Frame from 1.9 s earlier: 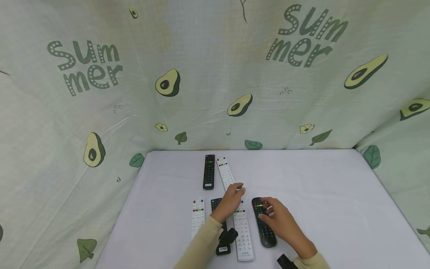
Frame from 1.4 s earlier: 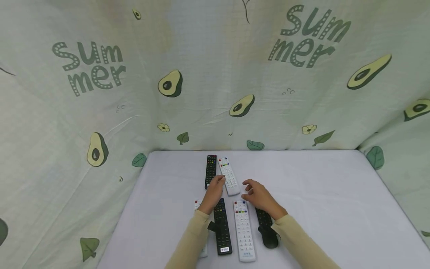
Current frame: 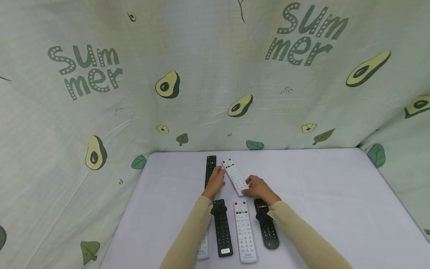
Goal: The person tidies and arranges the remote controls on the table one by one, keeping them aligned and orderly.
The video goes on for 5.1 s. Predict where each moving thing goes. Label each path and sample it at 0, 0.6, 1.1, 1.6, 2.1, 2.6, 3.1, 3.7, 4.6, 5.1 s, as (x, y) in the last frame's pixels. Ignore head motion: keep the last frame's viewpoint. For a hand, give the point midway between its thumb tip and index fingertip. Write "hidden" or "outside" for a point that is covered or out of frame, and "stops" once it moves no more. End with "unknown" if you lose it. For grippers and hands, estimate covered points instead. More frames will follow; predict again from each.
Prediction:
white remote control: (236, 177) (239, 179) (239, 178) (237, 178) (247, 184) (261, 194) (276, 205) (288, 216) (293, 225) (294, 226)
left hand: (223, 168) (223, 161) (221, 160) (218, 161) (226, 168) (240, 177) (255, 182) (271, 189) (278, 196) (281, 199)
right hand: (246, 191) (251, 191) (251, 192) (252, 189) (265, 197) (282, 209) (295, 221) (305, 237) (308, 249) (307, 250)

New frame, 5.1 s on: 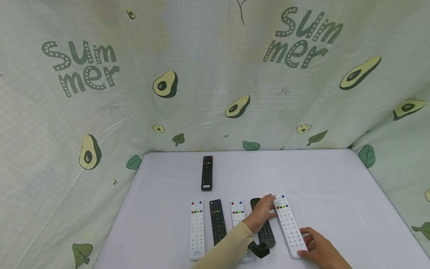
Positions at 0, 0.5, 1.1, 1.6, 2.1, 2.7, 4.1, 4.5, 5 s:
black rectangular remote control: (207, 173) (207, 173) (207, 173) (207, 173) (207, 173) (205, 171) (201, 172) (205, 171) (225, 176)
left hand: (277, 198) (278, 198) (246, 179) (212, 165) (194, 162) (195, 160) (191, 158) (192, 159) (208, 161)
right hand: (303, 249) (304, 245) (288, 214) (255, 196) (225, 185) (210, 182) (208, 184) (214, 182) (236, 186)

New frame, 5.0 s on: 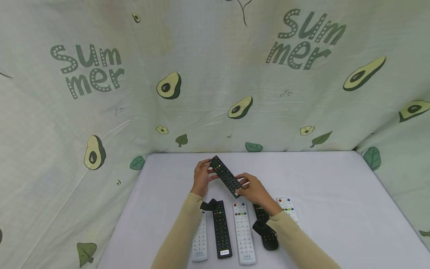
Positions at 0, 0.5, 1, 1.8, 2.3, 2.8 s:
black rectangular remote control: (226, 176) (248, 184) (269, 193) (296, 209) (306, 214) (312, 218)
left hand: (210, 162) (230, 169) (250, 173) (279, 186) (293, 190) (303, 195)
right hand: (238, 187) (260, 197) (282, 206) (311, 226) (322, 233) (330, 240)

